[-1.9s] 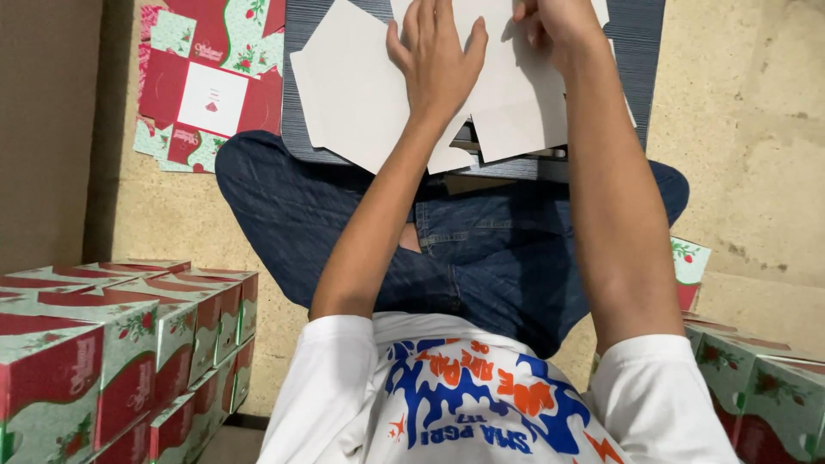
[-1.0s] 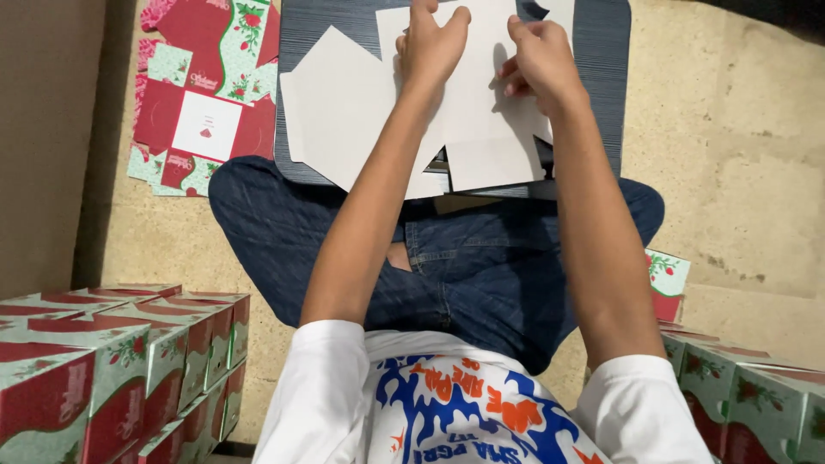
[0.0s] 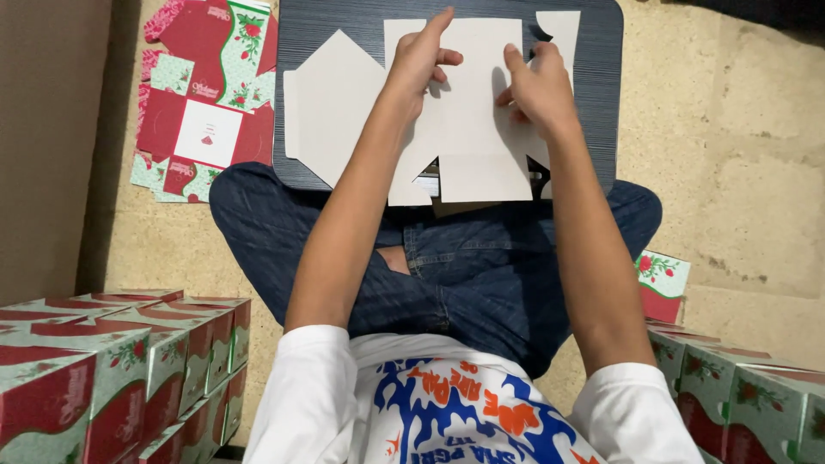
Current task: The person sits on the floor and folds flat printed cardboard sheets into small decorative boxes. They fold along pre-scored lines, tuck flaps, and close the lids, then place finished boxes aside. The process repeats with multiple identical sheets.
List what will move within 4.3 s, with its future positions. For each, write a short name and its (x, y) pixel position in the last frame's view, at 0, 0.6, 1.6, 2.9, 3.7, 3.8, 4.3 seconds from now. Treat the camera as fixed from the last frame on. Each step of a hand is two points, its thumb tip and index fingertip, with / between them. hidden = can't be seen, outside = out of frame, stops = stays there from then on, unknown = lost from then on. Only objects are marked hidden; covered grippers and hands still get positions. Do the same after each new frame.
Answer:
red and green printed cardboard box sheet with white inside: (464, 110) (464, 161) (467, 158) (483, 142) (488, 148) (486, 147) (487, 110)
left hand: (446, 9)/(447, 38) (442, 90)/(441, 103) (434, 67)/(446, 88) (473, 137)/(475, 115) (475, 141)/(469, 102) (476, 140)/(464, 96) (482, 112)/(475, 71)
right hand: (509, 48)/(531, 47) (529, 101)/(526, 102) (519, 112)/(544, 103) (469, 95)/(467, 106) (584, 67)/(562, 65) (594, 91)/(577, 82) (487, 196)/(477, 182)

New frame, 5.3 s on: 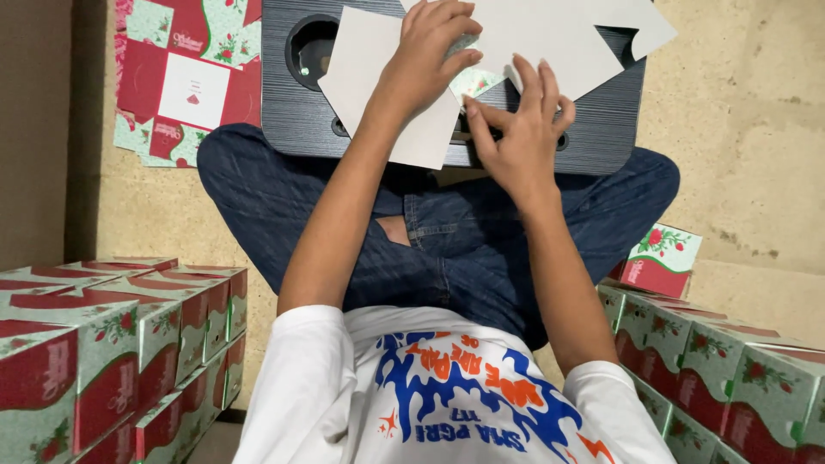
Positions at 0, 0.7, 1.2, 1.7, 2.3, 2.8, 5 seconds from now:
red and green printed cardboard box sheet with white inside: (503, 39) (499, 38) (493, 39) (492, 38) (495, 38) (498, 36) (518, 13)
left hand: (478, 54)/(477, 37) (440, 2)/(452, 8) unknown
right hand: (471, 106)/(468, 110) (509, 100)/(516, 61) (496, 114)/(496, 97) (494, 116)/(489, 101) (497, 117)/(490, 102) (497, 115)/(490, 100) (525, 85)/(524, 71)

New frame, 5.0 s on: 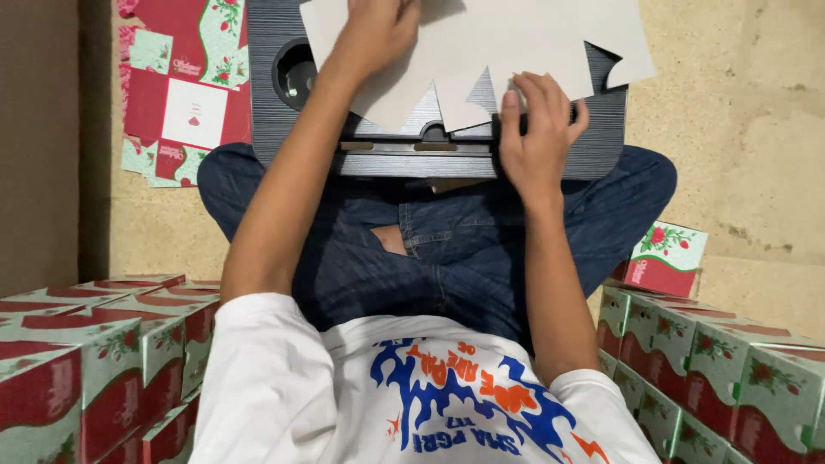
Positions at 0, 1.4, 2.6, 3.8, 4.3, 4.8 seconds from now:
red and green printed cardboard box sheet with white inside: (496, 28) (525, 67) (520, 73) (398, 73) (395, 77) (398, 87)
right hand: (508, 98)/(508, 83) (464, 26)/(444, 24) (525, 6)/(495, 9) (534, 118)/(549, 97) (531, 21)/(544, 8) (526, 65)/(531, 60)

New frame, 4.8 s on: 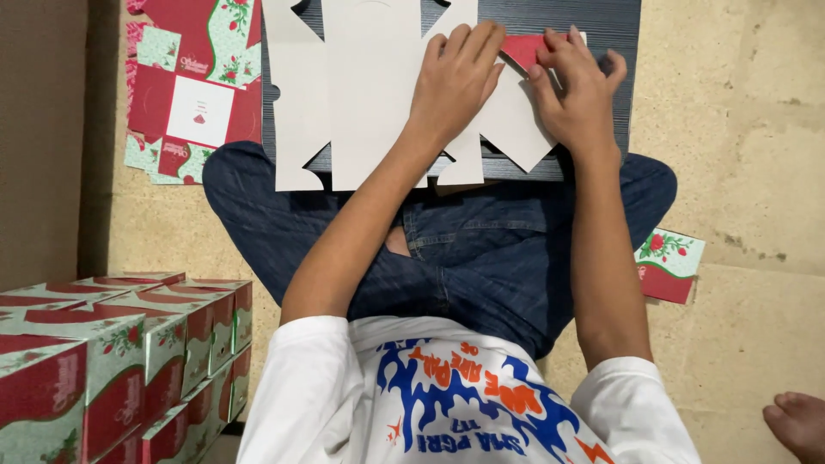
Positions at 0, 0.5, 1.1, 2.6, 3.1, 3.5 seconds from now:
left hand: (501, 62)/(492, 38) (493, 67)/(498, 40) (497, 69)/(500, 32) (523, 75)/(511, 16) (521, 77)/(509, 16) (520, 69)/(509, 19)
right hand: (533, 69)/(538, 64) (512, 50)/(502, 36) (593, 44)/(564, 33) (494, 128)/(491, 113) (529, 115)/(520, 118) (588, 106)/(579, 96)

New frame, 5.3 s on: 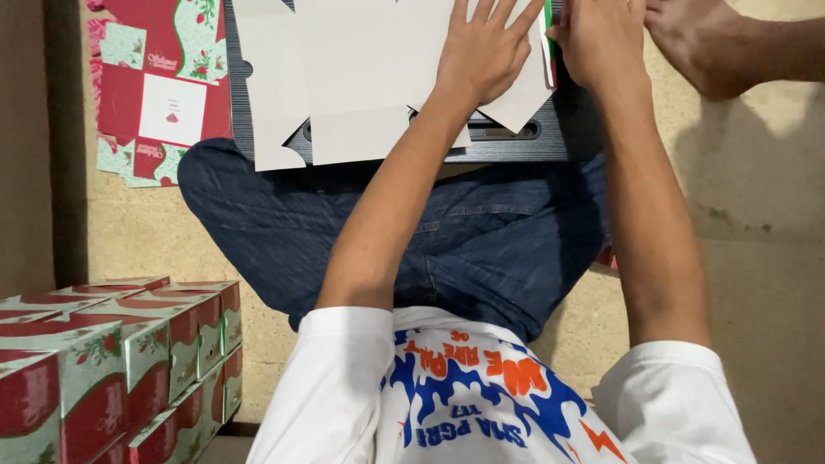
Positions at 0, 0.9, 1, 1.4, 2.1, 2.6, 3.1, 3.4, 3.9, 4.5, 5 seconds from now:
red and green printed cardboard box sheet with white inside: (384, 62) (369, 60) (367, 60) (363, 63) (411, 76) (422, 49) (471, 17) (469, 41) (441, 83) (470, 116) (470, 133)
right hand: (556, 31)/(572, 20) (438, 246)/(440, 233) (439, 241)/(440, 228) (428, 238)/(428, 228) (455, 209)/(403, 229) (441, 194)/(443, 214) (573, 217)/(553, 219) (510, 191)/(519, 185) (603, 183)/(580, 174) (493, 206)/(521, 217) (531, 207)/(530, 133)

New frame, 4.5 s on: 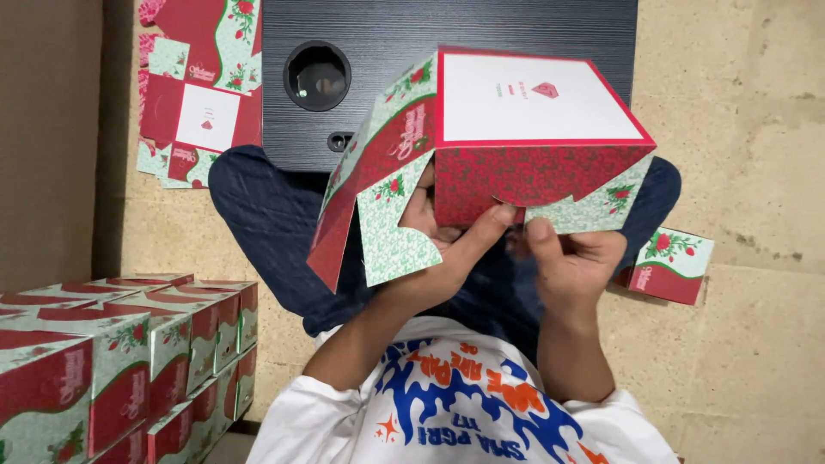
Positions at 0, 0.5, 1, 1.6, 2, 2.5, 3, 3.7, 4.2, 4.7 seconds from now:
red and green printed cardboard box sheet with white inside: (496, 135) (496, 152) (395, 99) (466, 95) (498, 102) (514, 108) (502, 102) (573, 152) (522, 194) (484, 204)
left hand: (516, 208)/(477, 160) (522, 236)/(473, 152) (431, 161)/(460, 136) (399, 164)/(396, 159) (425, 136)/(419, 145) (456, 151)/(446, 152) (466, 159)/(456, 161) (369, 188)/(355, 134) (476, 281)/(443, 194) (441, 223)/(454, 252)
right hand: (515, 222)/(542, 234) (553, 225)/(554, 153) (486, 241)/(479, 255) (526, 182)/(534, 166) (562, 130)/(574, 114) (545, 137)/(554, 118) (507, 166)/(494, 147) (590, 205)/(554, 200) (587, 131)/(562, 200) (587, 117)/(542, 130)

